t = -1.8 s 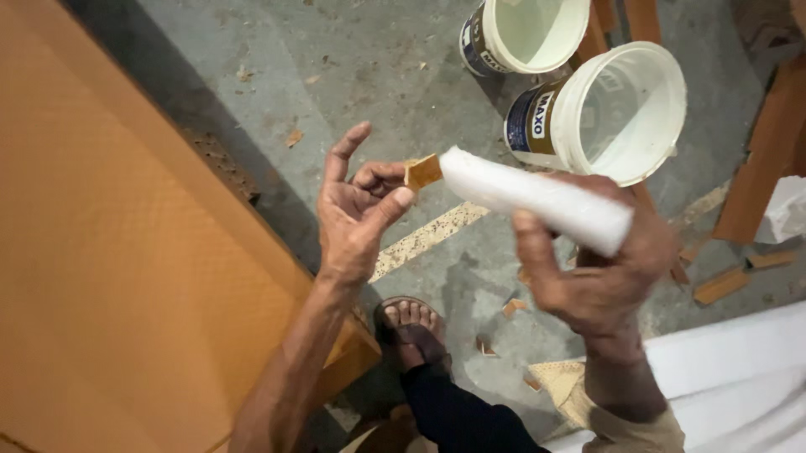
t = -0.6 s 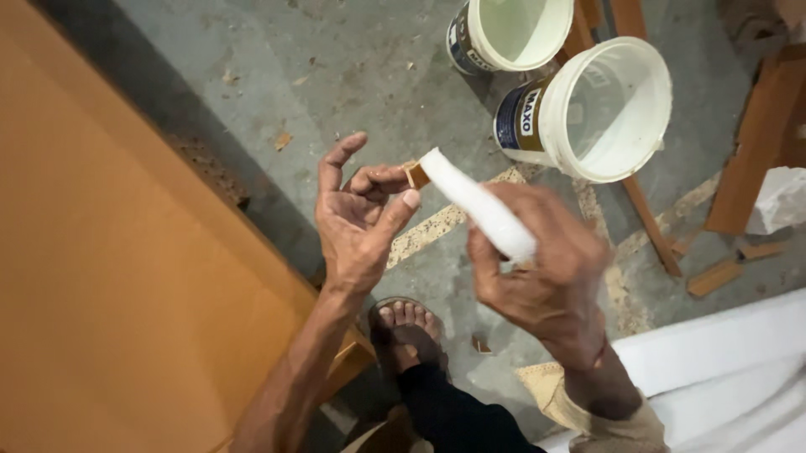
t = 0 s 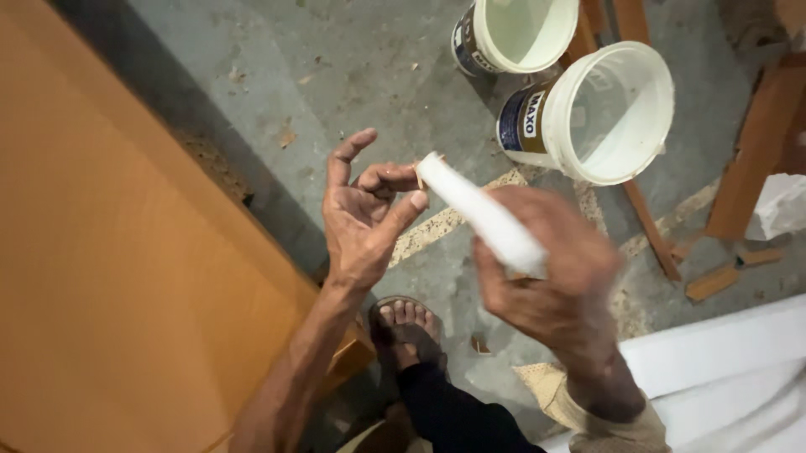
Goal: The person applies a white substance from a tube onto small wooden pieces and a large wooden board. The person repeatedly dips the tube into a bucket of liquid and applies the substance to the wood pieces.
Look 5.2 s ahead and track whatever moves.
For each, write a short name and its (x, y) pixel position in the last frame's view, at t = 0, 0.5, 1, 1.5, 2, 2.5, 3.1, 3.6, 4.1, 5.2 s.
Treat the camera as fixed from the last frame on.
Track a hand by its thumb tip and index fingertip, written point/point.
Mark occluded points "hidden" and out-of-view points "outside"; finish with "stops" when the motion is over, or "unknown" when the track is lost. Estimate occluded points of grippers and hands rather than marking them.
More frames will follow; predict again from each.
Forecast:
white foam applicator strip: (481, 214) (489, 258) (506, 219) (477, 131) (476, 107) stops
tiny brown corner piece: (421, 175) (425, 167) (395, 163) (375, 165) (385, 171) (414, 154) outside hidden hidden hidden
left hand: (420, 196)/(372, 133) (411, 193)/(366, 131) (369, 181)/(355, 131) (363, 176)/(341, 135) (376, 180)/(351, 141) (408, 163)/(363, 95) outside outside unknown
right hand: (476, 231)/(491, 201) (480, 264)/(475, 239) (508, 242)/(491, 215) (466, 147)/(477, 133) (467, 133)/(490, 111) (459, 256)/(463, 238) (574, 300)/(574, 272) (585, 430)/(562, 392) unknown

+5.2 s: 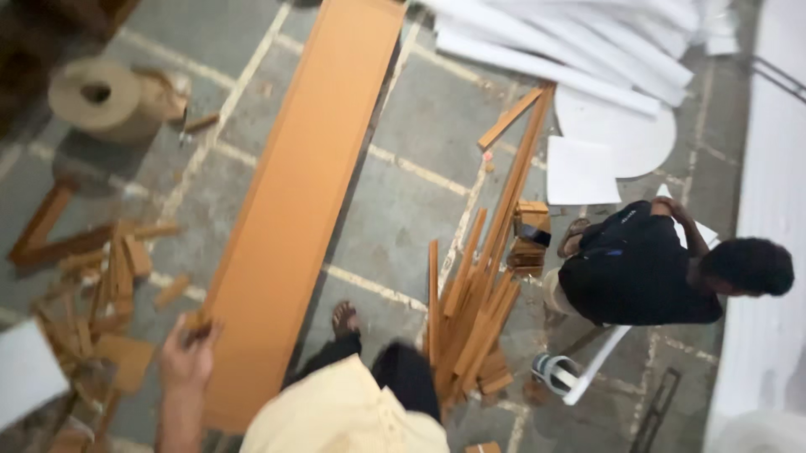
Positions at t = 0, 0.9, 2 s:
tiny brown corner piece: (195, 325) (435, 44) outside
left hand: (205, 328)/(199, 319) (432, 47)/(410, 30) outside
right hand: (477, 370)/(470, 384) (535, 52)/(528, 61) outside

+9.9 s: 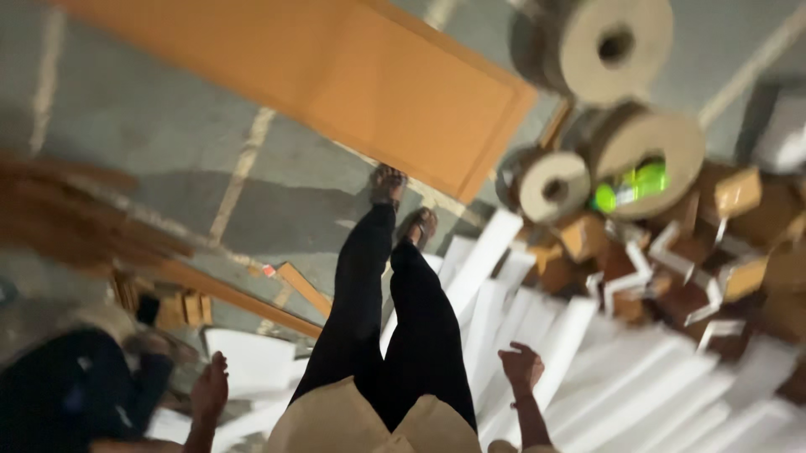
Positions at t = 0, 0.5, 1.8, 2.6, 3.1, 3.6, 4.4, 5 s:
left hand: (219, 334)/(230, 339) (283, 438)/(308, 437) (125, 335)/(136, 327) (138, 210)/(127, 222) (127, 244)/(120, 247) (175, 271)/(176, 285) (155, 322)/(164, 334) (172, 330)/(176, 333)
right hand: (494, 340)/(507, 334) (418, 324)/(439, 312) outside (111, 210)/(104, 219) (109, 186)/(110, 190) (66, 227)/(64, 238) (102, 305)/(102, 311) (107, 309)/(113, 315)

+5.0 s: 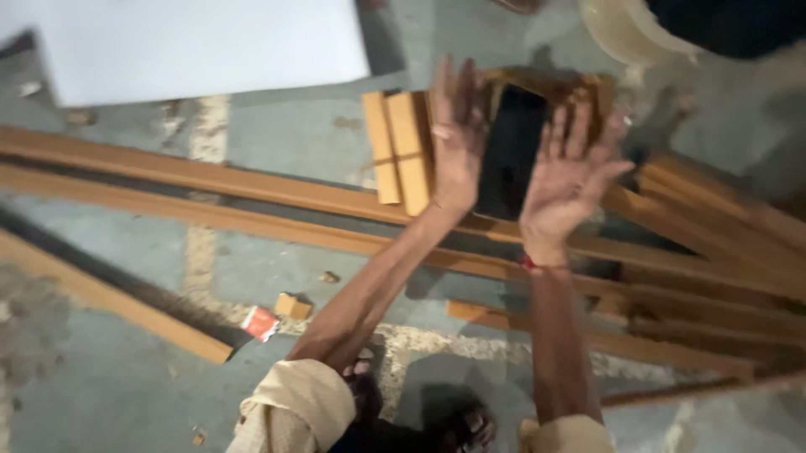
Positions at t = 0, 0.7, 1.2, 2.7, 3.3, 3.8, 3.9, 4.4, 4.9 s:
black smartphone: (511, 151) (295, 23) stops
short brown angle pieces, nested: hidden hidden hidden (468, 367) (445, 346) (511, 377) (524, 382) (487, 342) (480, 368)
short brown angle piece: hidden hidden hidden (494, 332) (494, 332) (494, 332) (494, 332) (485, 331) outside
short brown angle piece: hidden hidden hidden hidden (518, 353) (617, 442) (627, 446) stops
short brown angle piece: hidden hidden hidden hidden (526, 355) outside outside stops
left hand: (437, 133)/(442, 59) (71, 59)/outside (368, 174)/(383, 137) (470, 376)/(463, 315) (443, 341)/(450, 322) (527, 361)/(530, 356) (542, 371)/(541, 360) (499, 335)/(490, 326) (496, 353)/(486, 344)
right hand: (624, 172)/(614, 112) (414, 7)/outside (618, 321)/(614, 287) (448, 400)/(464, 353) (522, 404)/(540, 371) outside (546, 444)/(584, 439) (499, 383)/(512, 375) outside

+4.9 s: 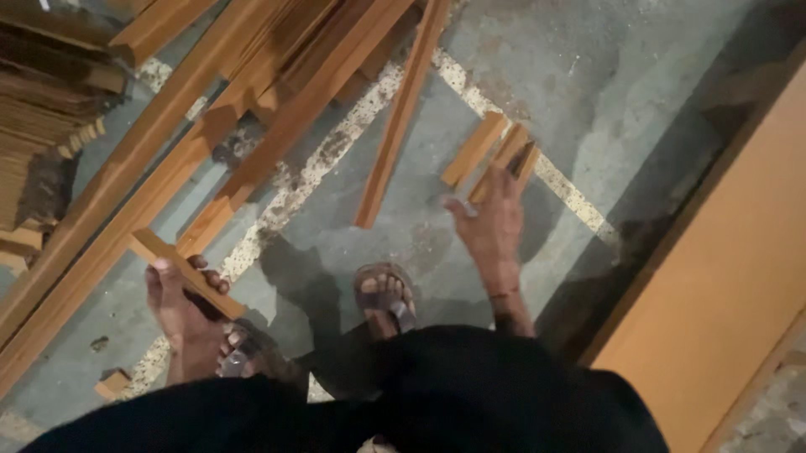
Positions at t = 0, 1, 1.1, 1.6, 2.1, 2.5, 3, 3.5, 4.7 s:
long brown edge strip: (403, 107) (361, 54) outside stops
short brown angle pieces, nested: (189, 273) (299, 242) (304, 202) (414, 100) (292, 19) (461, 31) (475, 75) (536, 109) outside
short brown angle piece: (500, 164) (505, 151) (505, 151) (505, 151) (505, 151) (508, 124) (512, 80) hidden hidden
short brown angle piece: (474, 148) (474, 148) (474, 148) (474, 148) (474, 148) (474, 148) (474, 148) (474, 148) (527, 99)
left hand: (161, 256)/(171, 255) (285, 216)/(291, 211) (294, 181)/(304, 171) (428, 119)/(425, 71) (316, 29)/outside (474, 28)/(471, 22) (516, 39)/(513, 43) (558, 95)/(528, 124) (521, 104)/(533, 62)
right hand: (444, 203)/(485, 167) (344, 122)/(337, 104) (403, 134)/(400, 119) (469, 174)/(531, 157) (519, 155)/(544, 112) (529, 45)/(549, 13) (572, 36)/(558, 19) (627, 54)/(603, 27) (561, 81)/(564, 79)

